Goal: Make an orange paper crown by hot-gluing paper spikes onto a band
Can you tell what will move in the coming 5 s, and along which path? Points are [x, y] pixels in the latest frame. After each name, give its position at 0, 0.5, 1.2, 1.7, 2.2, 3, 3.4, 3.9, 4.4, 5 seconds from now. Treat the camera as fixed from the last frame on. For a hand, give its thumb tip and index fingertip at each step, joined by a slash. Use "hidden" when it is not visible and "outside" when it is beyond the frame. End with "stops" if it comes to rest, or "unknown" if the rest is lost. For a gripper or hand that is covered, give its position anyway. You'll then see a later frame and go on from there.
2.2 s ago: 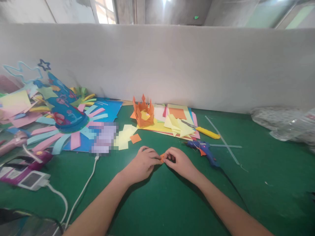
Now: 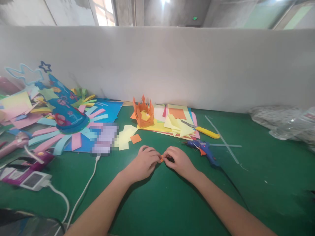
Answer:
left hand: [156, 160]/[161, 166] [155, 161]/[161, 166] [154, 162]/[165, 166] [155, 162]/[164, 166] [150, 160]/[161, 162] [151, 157]/[159, 161] [153, 161]/[164, 163] stops
right hand: [165, 158]/[166, 161] [165, 158]/[165, 160] [165, 157]/[165, 159] [168, 154]/[162, 153] [165, 158]/[162, 155] [163, 160]/[163, 159] stops

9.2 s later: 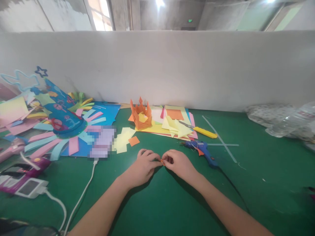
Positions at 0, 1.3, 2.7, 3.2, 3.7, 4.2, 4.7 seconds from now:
right hand: [165, 161]/[164, 163] [166, 161]/[165, 164] [165, 162]/[164, 165] [166, 162]/[166, 166] [166, 162]/[168, 167] [170, 164]/[171, 170] [167, 160]/[163, 161]

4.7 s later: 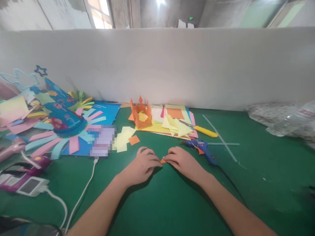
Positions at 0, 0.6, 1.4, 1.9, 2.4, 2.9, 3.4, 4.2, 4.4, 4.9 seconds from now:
left hand: [153, 164]/[164, 168] [153, 163]/[163, 167] [151, 162]/[162, 168] [149, 161]/[161, 168] [152, 162]/[162, 168] [162, 163]/[160, 164] [160, 162]/[160, 165] [159, 161]/[161, 163] [160, 161]/[162, 164] [164, 163]/[163, 164]

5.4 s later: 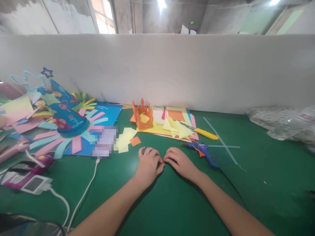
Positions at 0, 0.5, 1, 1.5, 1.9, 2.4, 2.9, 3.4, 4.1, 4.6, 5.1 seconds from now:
small folded orange paper piece: [164, 162] [166, 155] [167, 148] [161, 149] [162, 149] [163, 150] stops
left hand: [163, 163]/[162, 164] [167, 156]/[167, 156] [170, 149]/[167, 149] [165, 151]/[162, 151] [163, 150]/[162, 152] [164, 151]/[163, 153] stops
right hand: [166, 159]/[164, 163] [168, 152]/[166, 154] [170, 149]/[169, 148] [164, 156]/[164, 154] [164, 156]/[166, 155] [163, 157]/[166, 157] [166, 154]/[166, 153] [167, 153]/[166, 154] [167, 153]/[166, 155] [168, 151]/[167, 152] [167, 150]/[167, 154]

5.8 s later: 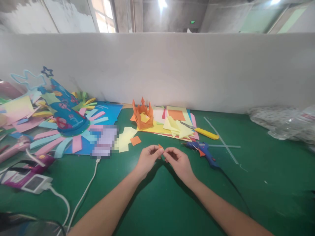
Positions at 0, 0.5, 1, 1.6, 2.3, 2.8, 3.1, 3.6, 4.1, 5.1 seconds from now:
small folded orange paper piece: [160, 149] [162, 150] [154, 144] [154, 143] [157, 149] stops
blue hot glue gun: [202, 149] [202, 149] [202, 149] [200, 149] [189, 152] stops
left hand: [165, 149]/[164, 153] [165, 149]/[163, 151] [156, 142]/[155, 145] [153, 140]/[155, 141] [158, 145]/[157, 150] [160, 147]/[158, 153] [160, 148]/[159, 152] [160, 147]/[159, 152] [160, 146]/[159, 150] [159, 145]/[159, 148]
right hand: [164, 153]/[165, 155] [165, 152]/[165, 155] [192, 146]/[194, 150] [203, 159]/[199, 154] [185, 157]/[184, 163] [184, 159]/[186, 166] [184, 158]/[187, 167] [184, 159]/[188, 169] [184, 160]/[188, 168] [187, 157]/[187, 165]

